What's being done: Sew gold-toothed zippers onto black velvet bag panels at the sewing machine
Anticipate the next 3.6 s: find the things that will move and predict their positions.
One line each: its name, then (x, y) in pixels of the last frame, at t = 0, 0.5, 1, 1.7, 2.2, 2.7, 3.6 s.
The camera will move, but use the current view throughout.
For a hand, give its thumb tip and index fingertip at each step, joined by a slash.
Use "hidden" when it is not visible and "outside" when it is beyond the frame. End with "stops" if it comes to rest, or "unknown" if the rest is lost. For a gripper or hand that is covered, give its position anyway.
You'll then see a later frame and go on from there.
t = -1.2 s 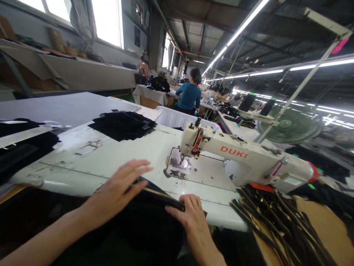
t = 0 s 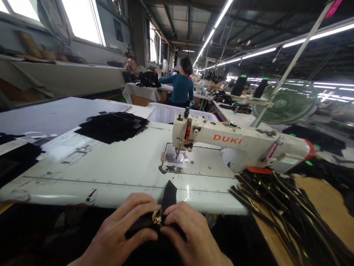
joined black velvet panels with gold zipper: (157, 236) (151, 241) (156, 236) (153, 245) (155, 249) (159, 249) (164, 247)
left hand: (157, 232)/(157, 211) (150, 225)/(156, 226) (149, 227)/(149, 228) (145, 228)/(150, 234) (151, 229)/(138, 236) (154, 229)/(160, 231) (151, 232)/(157, 237)
right hand: (164, 228)/(163, 233) (161, 229)/(162, 232) (173, 217)/(175, 220) (161, 223)/(155, 222) (161, 228)/(157, 226) (165, 229)/(165, 228) (170, 220)/(167, 225)

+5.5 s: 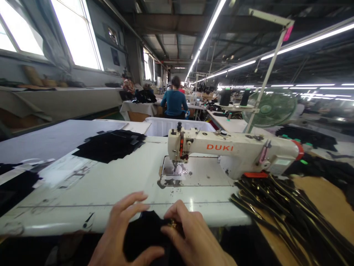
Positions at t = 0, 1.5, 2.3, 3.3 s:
joined black velvet panels with gold zipper: (150, 236) (142, 257) (137, 260) (138, 265)
right hand: (166, 234)/(166, 224) (160, 249)/(159, 253) (155, 258)/(156, 264) (156, 257)/outside

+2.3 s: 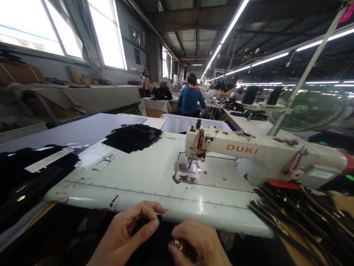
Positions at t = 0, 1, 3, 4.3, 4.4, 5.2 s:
joined black velvet panels with gold zipper: (158, 244) (158, 248) (160, 256) (157, 263) (157, 258) (161, 264)
right hand: (174, 247)/(174, 252) (174, 246)/(172, 257) (176, 239)/(172, 243) (164, 249)/(158, 244) (165, 248)/(158, 244) (166, 248)/(167, 242)

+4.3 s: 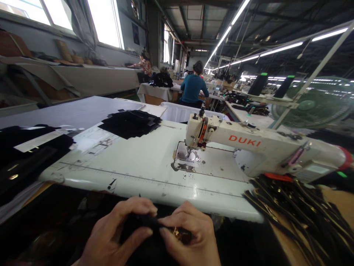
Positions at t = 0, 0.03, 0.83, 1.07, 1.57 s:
joined black velvet panels with gold zipper: (155, 242) (155, 238) (158, 243) (156, 244) (153, 252)
left hand: (154, 226)/(148, 209) (154, 226)/(148, 209) (163, 229)/(165, 219) (165, 220)/(169, 219) (161, 203)/(158, 206)
right hand: (163, 230)/(157, 225) (163, 229)/(157, 226) (164, 229)/(165, 224) (172, 234)/(171, 215) (171, 227)/(174, 231)

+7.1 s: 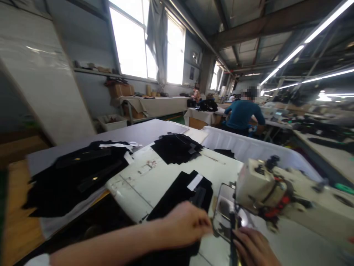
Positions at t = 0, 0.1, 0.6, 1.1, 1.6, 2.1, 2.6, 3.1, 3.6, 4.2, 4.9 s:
black velvet panel with white label: (180, 203) (178, 217) (199, 236) (205, 228) (205, 228) (205, 228) (205, 226) (206, 227) (201, 238) (208, 220) (201, 230)
gold-toothed black zipper: (235, 240) (230, 260) (231, 265) (234, 263) (233, 260) (232, 261) (233, 255) (235, 249) outside outside outside
left hand: (205, 218)/(204, 214) (206, 199)/(208, 192) (220, 208)/(220, 203) (224, 239)/(238, 225) (223, 236)/(238, 231) (223, 237)/(237, 226) (223, 228)/(236, 218) (224, 230)/(238, 218) (227, 240)/(237, 224) (211, 233)/(214, 234) outside
right hand: (235, 240)/(230, 232) (236, 239)/(229, 231) (234, 247)/(227, 230) (236, 250)/(230, 234) (239, 248)/(231, 233) (239, 239)/(232, 220) (240, 230)/(232, 213) (243, 231)/(231, 215) (247, 236)/(234, 217) outside outside

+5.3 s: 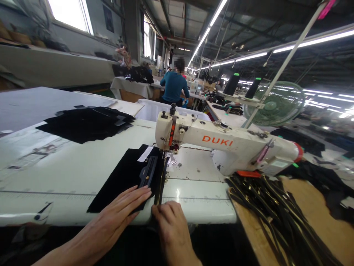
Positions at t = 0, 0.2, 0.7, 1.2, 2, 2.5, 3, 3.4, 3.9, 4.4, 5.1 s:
black velvet panel with white label: (131, 180) (131, 180) (130, 183) (131, 184) (132, 188) (131, 182) (135, 169) (136, 168) (137, 165) (135, 167) (140, 154)
gold-toothed black zipper: (161, 186) (172, 185) (162, 189) (163, 189) (161, 195) (161, 189) (163, 176) (163, 179) (163, 180) (162, 180) (162, 166)
left hand: (135, 211)/(151, 193) (136, 213)/(154, 197) (139, 215)/(158, 203) (141, 231)/(161, 202) (138, 241)/(163, 200) (146, 219)/(166, 200) (150, 197)/(165, 183) (144, 209)/(163, 178) (150, 208)/(167, 178) (150, 210)/(166, 181) (152, 188)/(166, 166)
right hand: (162, 214)/(153, 205) (174, 207)/(163, 202) (163, 219)/(155, 209) (161, 218)/(153, 209) (174, 173)/(170, 173) (174, 175)/(159, 168) (176, 167)/(167, 160) (173, 164)/(167, 161) (172, 158)/(171, 160) (173, 157)/(171, 152) (170, 174)/(161, 169)

